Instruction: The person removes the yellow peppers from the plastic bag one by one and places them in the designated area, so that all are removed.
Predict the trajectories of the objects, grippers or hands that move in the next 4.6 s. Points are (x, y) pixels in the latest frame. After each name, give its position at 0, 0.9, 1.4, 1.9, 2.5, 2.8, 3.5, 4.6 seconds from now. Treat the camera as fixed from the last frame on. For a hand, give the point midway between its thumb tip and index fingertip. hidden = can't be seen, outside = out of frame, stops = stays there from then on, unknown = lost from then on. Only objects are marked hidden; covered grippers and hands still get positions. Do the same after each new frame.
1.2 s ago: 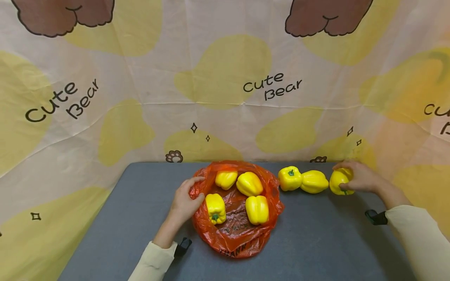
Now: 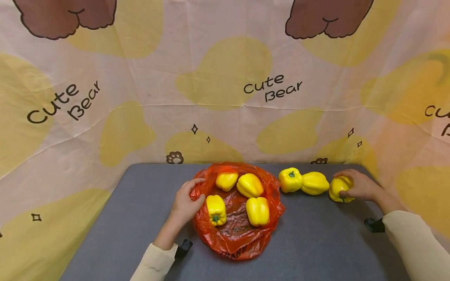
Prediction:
right hand: (334, 187) (331, 181) (322, 179) (307, 179) (288, 180) (275, 182) (250, 195) (243, 207)

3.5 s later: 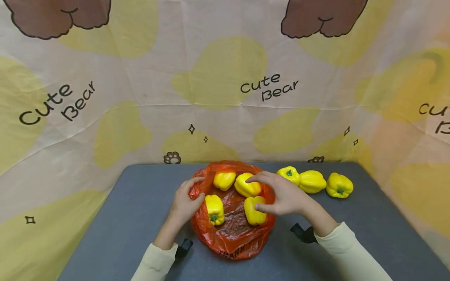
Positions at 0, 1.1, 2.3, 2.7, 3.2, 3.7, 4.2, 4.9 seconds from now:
right hand: (248, 195) (241, 207) (245, 213) (244, 212) (245, 212) (245, 212) (243, 210) (245, 203)

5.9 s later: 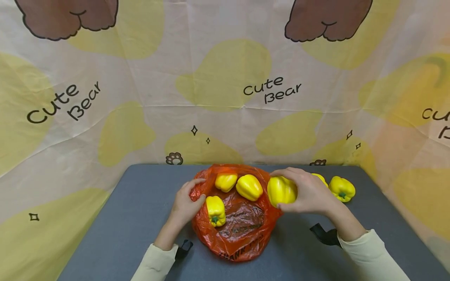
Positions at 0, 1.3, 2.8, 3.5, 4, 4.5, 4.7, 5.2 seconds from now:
yellow bell pepper: (282, 192) (299, 202) (293, 206) (292, 205) (292, 206) stops
right hand: (272, 192) (291, 201) (282, 202) (281, 202) (283, 204) (285, 204) (286, 200) (288, 197)

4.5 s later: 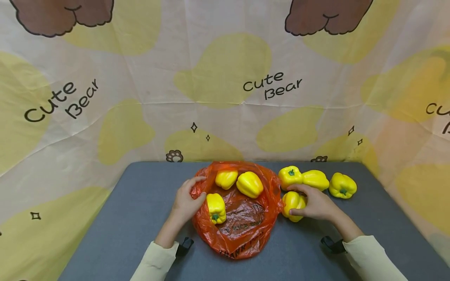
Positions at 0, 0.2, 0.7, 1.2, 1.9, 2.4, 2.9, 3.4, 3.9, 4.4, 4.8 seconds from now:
right hand: (285, 201) (287, 198) (288, 194) (284, 187) (264, 185) (240, 194) (222, 198) (213, 201) (210, 204) stops

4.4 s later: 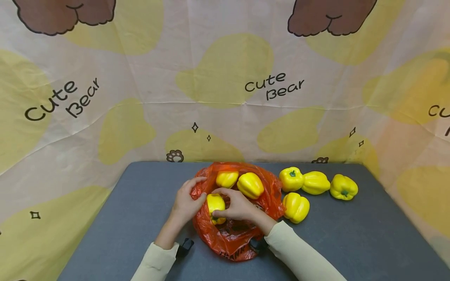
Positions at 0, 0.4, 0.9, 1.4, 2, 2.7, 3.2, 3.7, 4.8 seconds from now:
yellow bell pepper: (216, 209) (216, 209) (220, 207) (225, 203) (234, 198) (254, 193) (272, 189) (292, 187) (325, 199)
right hand: (209, 204) (209, 206) (214, 203) (221, 200) (231, 195) (252, 189) (270, 185) (290, 185) (322, 194)

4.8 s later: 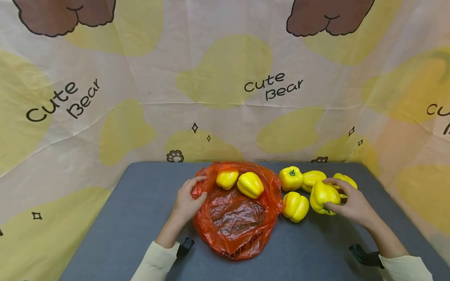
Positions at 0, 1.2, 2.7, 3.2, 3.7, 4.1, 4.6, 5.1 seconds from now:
right hand: (322, 193) (317, 199) (316, 202) (318, 199) (316, 190) (304, 182) (283, 177) (267, 175)

